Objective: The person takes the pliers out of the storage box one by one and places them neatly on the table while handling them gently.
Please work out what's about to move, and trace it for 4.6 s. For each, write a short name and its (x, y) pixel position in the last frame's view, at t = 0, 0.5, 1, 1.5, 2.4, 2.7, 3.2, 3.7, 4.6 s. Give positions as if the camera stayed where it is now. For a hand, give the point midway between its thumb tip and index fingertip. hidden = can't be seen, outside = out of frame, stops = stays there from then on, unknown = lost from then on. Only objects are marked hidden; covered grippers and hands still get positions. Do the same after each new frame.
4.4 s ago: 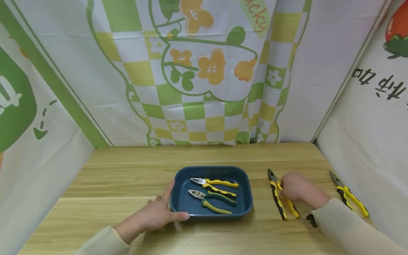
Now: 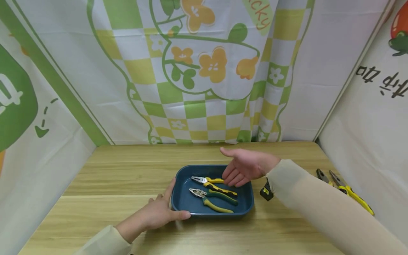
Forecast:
green and yellow pliers: (211, 198) (211, 198) (209, 200) (203, 203) (202, 206) (203, 206) (203, 206) (203, 206) (201, 202)
right hand: (216, 163) (208, 174) (203, 176) (195, 181) (198, 194) (199, 196) (201, 198) (202, 203) (200, 198)

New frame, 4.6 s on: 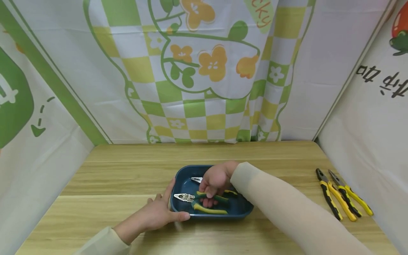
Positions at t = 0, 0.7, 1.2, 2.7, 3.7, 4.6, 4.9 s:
green and yellow pliers: (200, 202) (207, 181) (214, 172) (268, 164) (283, 191) stops
right hand: (199, 198) (204, 181) (209, 170) (263, 165) (281, 188) (265, 190) (267, 193)

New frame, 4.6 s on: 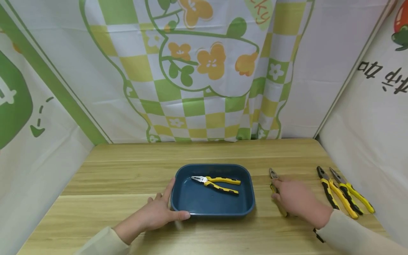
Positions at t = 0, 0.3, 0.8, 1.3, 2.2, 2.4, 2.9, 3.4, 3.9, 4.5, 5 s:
green and yellow pliers: (280, 190) (284, 190) (298, 191) (311, 191) (315, 193) (311, 191) stops
yellow and black pliers with silver jaws: (215, 183) (215, 183) (215, 183) (215, 183) (215, 183) (215, 183) (215, 183) (215, 183) (215, 183) (206, 194) (205, 195)
right hand: (266, 188) (268, 191) (283, 192) (295, 191) (294, 183) (280, 163) (238, 144) (212, 155) (206, 161) (197, 171) (199, 173)

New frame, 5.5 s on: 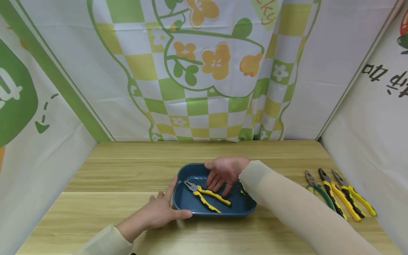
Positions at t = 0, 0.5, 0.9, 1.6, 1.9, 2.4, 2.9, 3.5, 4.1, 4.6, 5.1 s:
yellow and black pliers with silver jaws: (206, 195) (205, 195) (206, 195) (206, 196) (207, 195) (209, 190) (220, 174) (262, 157) (285, 177) (286, 188) (285, 190)
right hand: (200, 174) (201, 186) (201, 188) (202, 192) (203, 192) (206, 188) (215, 174) (256, 158) (280, 179) (286, 187) (278, 185)

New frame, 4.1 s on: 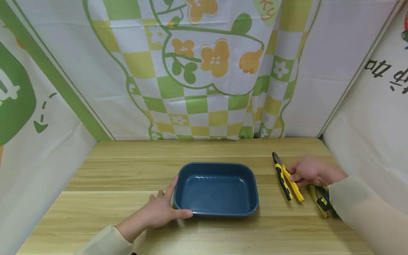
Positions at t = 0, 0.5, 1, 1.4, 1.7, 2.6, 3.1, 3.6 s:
yellow and black pliers with silver jaws: (286, 176) (286, 186) (285, 188) (285, 188) (291, 189) (300, 191) (301, 191) hidden
right hand: (281, 177) (286, 185) (279, 184) (272, 192) (279, 193) (287, 195) (285, 195) (269, 176)

